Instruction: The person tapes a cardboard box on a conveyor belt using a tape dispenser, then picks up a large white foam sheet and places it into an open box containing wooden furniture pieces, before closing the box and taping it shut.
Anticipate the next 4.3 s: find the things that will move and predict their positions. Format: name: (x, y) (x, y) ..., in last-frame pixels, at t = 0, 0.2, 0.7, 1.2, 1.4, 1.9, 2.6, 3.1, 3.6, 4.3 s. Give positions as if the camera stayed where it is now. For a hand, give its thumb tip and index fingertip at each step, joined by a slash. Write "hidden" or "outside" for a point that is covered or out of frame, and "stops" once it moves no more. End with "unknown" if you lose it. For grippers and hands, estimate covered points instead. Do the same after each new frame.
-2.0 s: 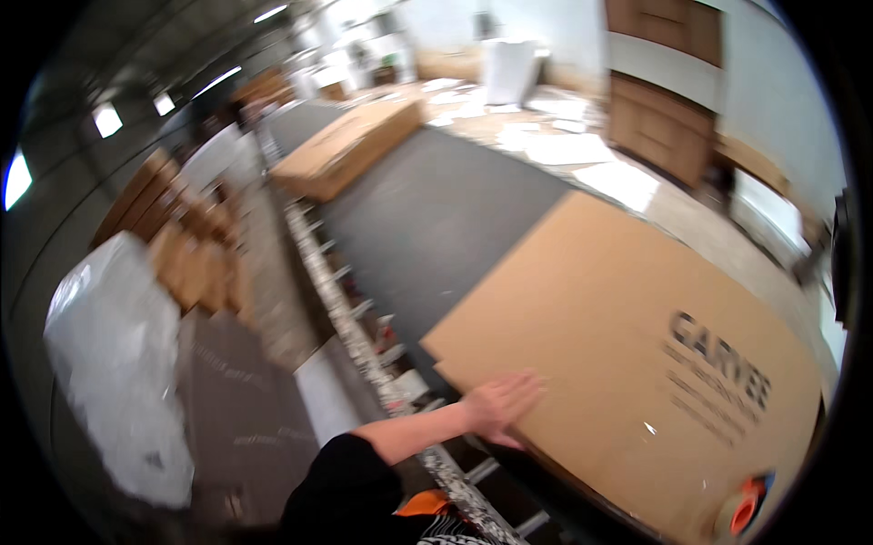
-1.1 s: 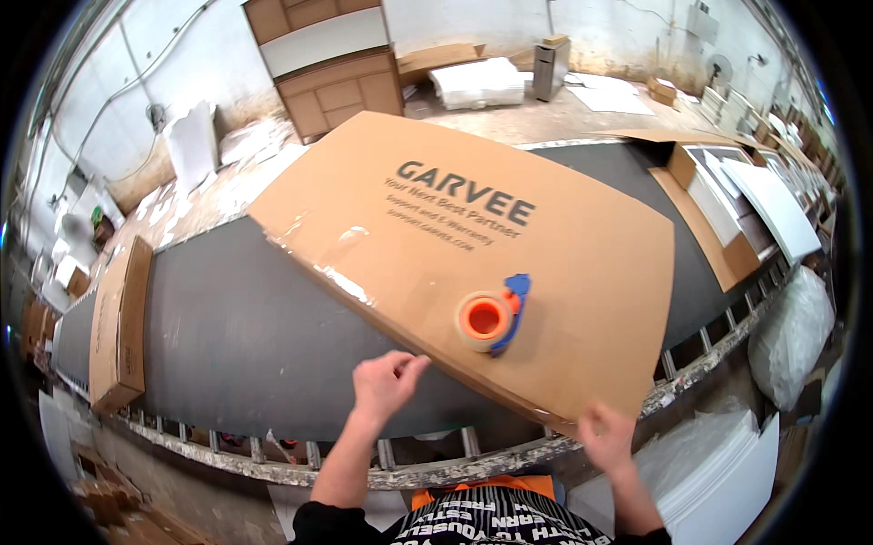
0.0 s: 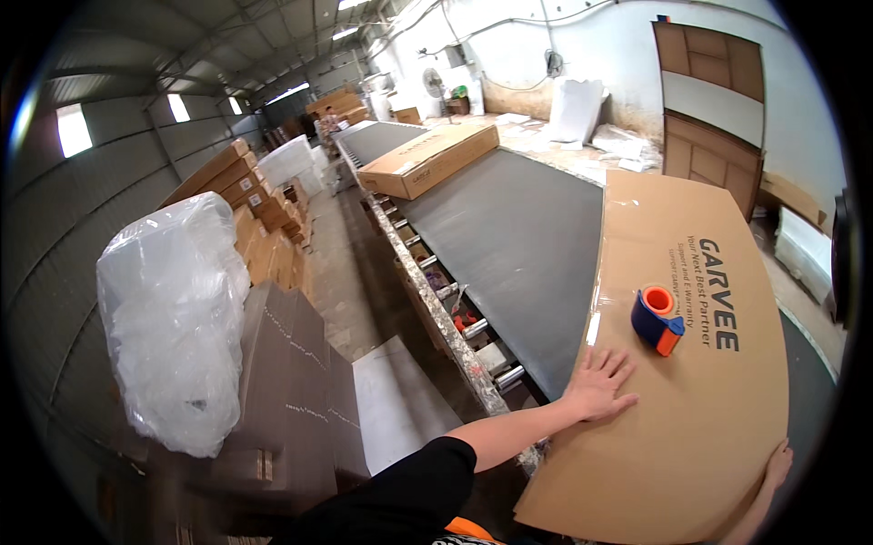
large GARVEE cardboard box: (675, 334) (672, 342) (667, 387) (675, 402) (679, 386) (664, 359) (657, 359) (637, 330) (645, 321) (635, 337)
blue and orange tape dispenser: (657, 317) (657, 317) (657, 317) (657, 317) (657, 317) (657, 317) (657, 317) (569, 291) (690, 405) (720, 468)
left hand: (635, 399)/(628, 361) (600, 389)/(584, 343) (538, 358)/(537, 316) (517, 412)/(509, 362) (508, 475)/(561, 423) (511, 430)/(551, 412) (568, 491)/(622, 469) (626, 503)/(643, 488) (626, 522)/(655, 496) (586, 496)/(634, 471)
right hand: (785, 438)/(783, 452) (761, 476)/(753, 492) outside (670, 510)/(697, 504) (628, 537)/(662, 504) outside (661, 537)/(693, 531) (572, 335)/(586, 320) (709, 432)/(710, 408) (731, 474)/(744, 449)

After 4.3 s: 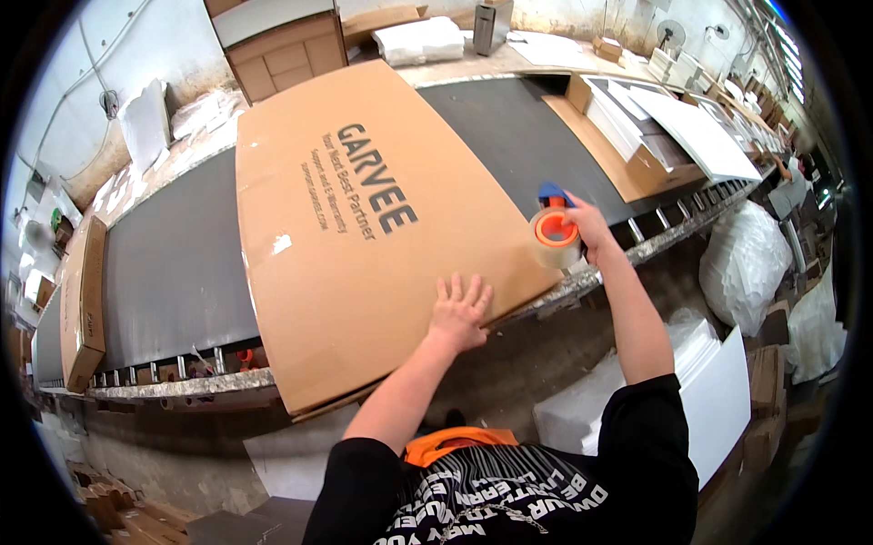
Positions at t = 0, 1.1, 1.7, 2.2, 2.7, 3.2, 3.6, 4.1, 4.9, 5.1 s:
large GARVEE cardboard box: (375, 218) (365, 252) (325, 241) (314, 242) (339, 236) (350, 239) (349, 237) (373, 214) (324, 248) (306, 259)
blue and orange tape dispenser: (554, 225) (519, 373) (272, 312) (280, 385) (400, 429) (573, 279) (490, 365) (482, 351) (241, 447) (224, 430)
left hand: (483, 335)/(489, 288) (474, 336)/(481, 291) (355, 397)/(327, 335) (330, 407)/(288, 347) (315, 409)/(283, 352) (288, 420)/(261, 360) (291, 407)/(264, 349) (508, 313)/(499, 307) (321, 399)/(327, 390) (284, 411)/(290, 405)
right hand: (563, 218)/(551, 197) (526, 379)/(526, 357) (322, 310)/(328, 280) (322, 378)/(333, 368) (415, 436)/(414, 411) (583, 278)/(574, 272) (478, 385)/(484, 356) (463, 372)/(474, 349) (266, 446)/(287, 426) (250, 423)/(270, 413)

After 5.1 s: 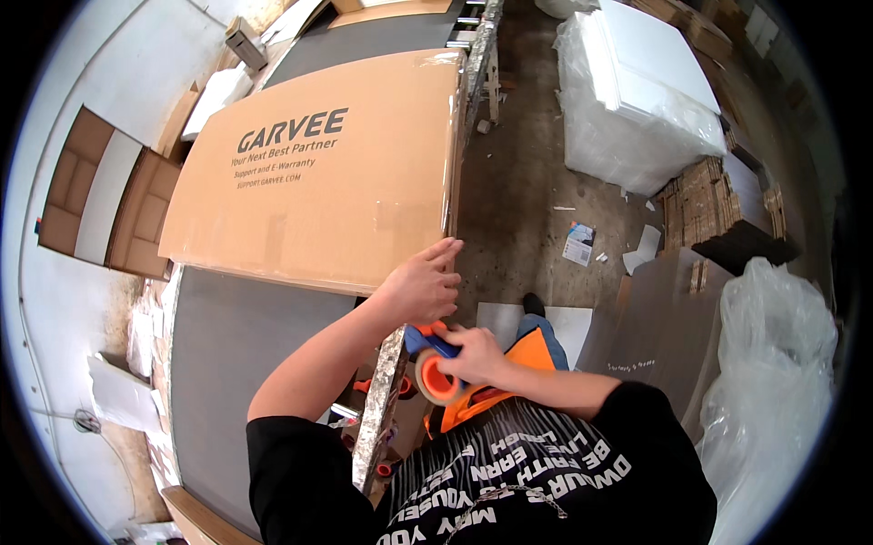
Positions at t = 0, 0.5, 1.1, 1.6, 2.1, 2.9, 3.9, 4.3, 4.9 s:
large GARVEE cardboard box: (321, 170) (316, 175) (322, 177) (338, 177) (329, 185) (319, 179) (350, 105) (349, 98) (343, 109)
blue and orange tape dispenser: (434, 364) (386, 332) (456, 303) (367, 360) (445, 343) (543, 296) (511, 170) (446, 164) (503, 213)
left hand: (445, 310)/(441, 302) (436, 309)/(457, 262) (432, 333)/(426, 248) (423, 323)/(420, 255) (422, 340)/(418, 272) (420, 352)/(417, 287) (461, 132)/(419, 98) (476, 120)/(418, 102) (451, 138)/(413, 106)
right hand: (439, 363)/(439, 338) (396, 365)/(390, 342) (471, 309)/(459, 278) (387, 377)/(382, 360) (462, 343)/(452, 312) (554, 302)/(550, 268) (524, 134)/(513, 123) (451, 114)/(427, 123) (512, 162)/(486, 168)

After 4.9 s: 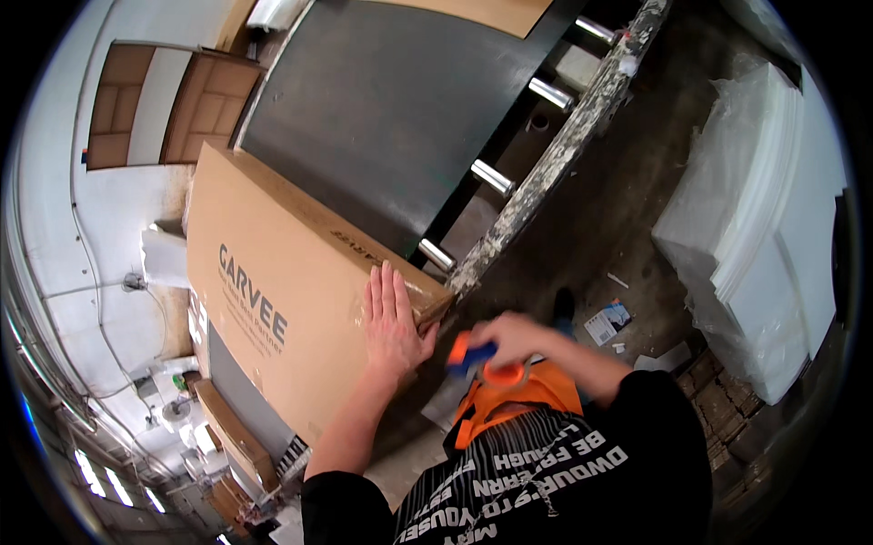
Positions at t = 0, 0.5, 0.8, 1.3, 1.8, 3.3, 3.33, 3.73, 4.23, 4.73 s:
large GARVEE cardboard box: (286, 293) (281, 294) (288, 292) (265, 314) (249, 319) (252, 323) (251, 324) (253, 315) (266, 313) (250, 307)
blue and orange tape dispenser: (484, 358) (490, 305) (453, 359) (496, 345) (353, 372) (213, 361) (213, 348) (239, 381) stops
left hand: (434, 318)/(395, 267) (442, 328)/(397, 279) (435, 324)/(398, 275) (433, 322)/(400, 275) (343, 385)/(319, 384) (319, 443)/(312, 455) (317, 440)/(311, 451) (304, 416)/(307, 427) (307, 403)/(307, 413) (259, 358)/(254, 362)
right hand: (495, 366)/(470, 346) (494, 302)/(461, 291) (471, 371)/(446, 360) (508, 357)/(493, 304) (427, 305)/(399, 258) (261, 281)/(258, 266) (259, 267)/(259, 253) (339, 132)/(366, 104) (370, 125)/(377, 125) (370, 373)/(386, 359)

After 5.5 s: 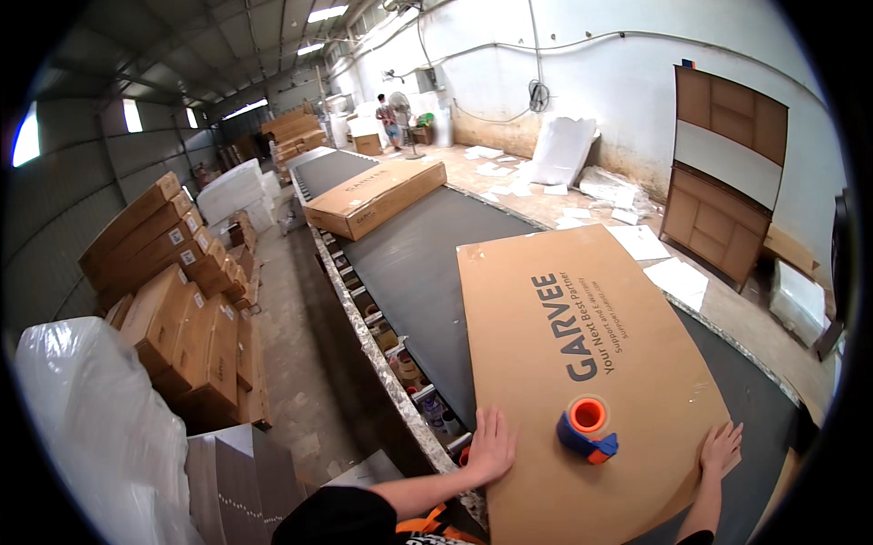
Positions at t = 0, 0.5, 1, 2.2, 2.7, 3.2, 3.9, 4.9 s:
large GARVEE cardboard box: (587, 361) (581, 366) (557, 376) (540, 368) (530, 371) (530, 364) (546, 359) (529, 362)
blue and orange tape dispenser: (587, 429) (587, 429) (587, 429) (587, 429) (587, 429) (587, 429) (519, 398) (505, 503)
left hand: (514, 438)/(498, 414) (518, 456)/(499, 432) (469, 425)/(457, 400) (446, 446)/(475, 415) (425, 428)/(449, 399) (481, 473)/(522, 453) (497, 487)/(538, 471) (481, 471)/(520, 454)
right hand: (720, 427)/(732, 423) (721, 409)/(722, 413) (683, 465)/(687, 476) (523, 484)/(532, 460) (515, 511)/(516, 501) (535, 472)/(556, 486) (532, 399)/(552, 405) (500, 518)/(511, 517)

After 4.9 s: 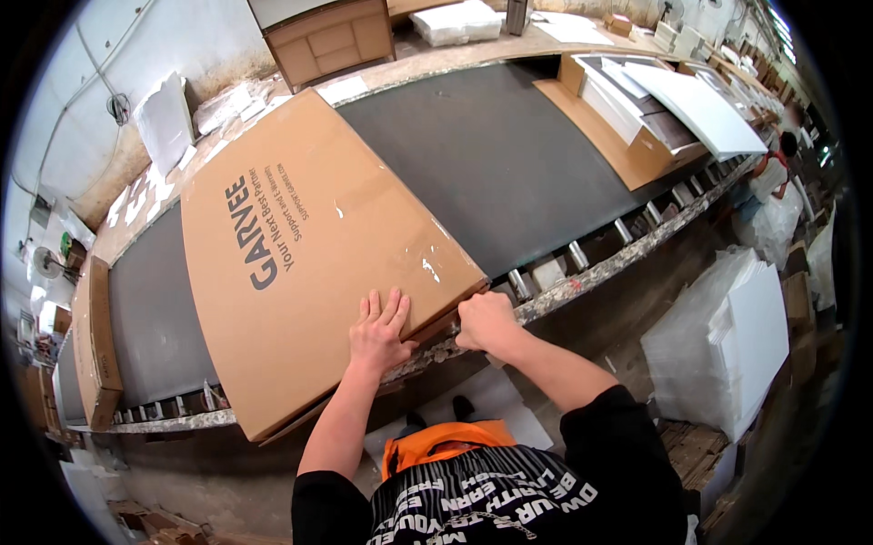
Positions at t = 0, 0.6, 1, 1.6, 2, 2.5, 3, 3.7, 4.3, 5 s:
large GARVEE cardboard box: (307, 252) (283, 269) (258, 271) (265, 273) (276, 271) (308, 247) (318, 243) (280, 281) (247, 310) (245, 340)
blue and orange tape dispenser: (464, 324) (414, 380) (202, 426) (296, 454) (408, 433) (494, 245) (396, 375) (284, 436) (216, 469) (250, 467)
left hand: (411, 346)/(406, 299) (400, 352)/(392, 304) (293, 428)/(260, 393) (289, 423)/(258, 393) (305, 416)/(274, 375) (423, 271)/(410, 237) (468, 322)/(484, 282) (356, 373)/(356, 363) (261, 435)/(267, 426) (245, 439)/(265, 415)
right hand: (476, 335)/(477, 325) (443, 388)/(446, 351) (301, 400)/(290, 364) (316, 447)/(319, 436) (431, 418)/(435, 387) (497, 261)/(479, 247) (391, 392)/(407, 362) (307, 438)/(326, 412) (228, 461)/(241, 444) (272, 450)/(286, 431)

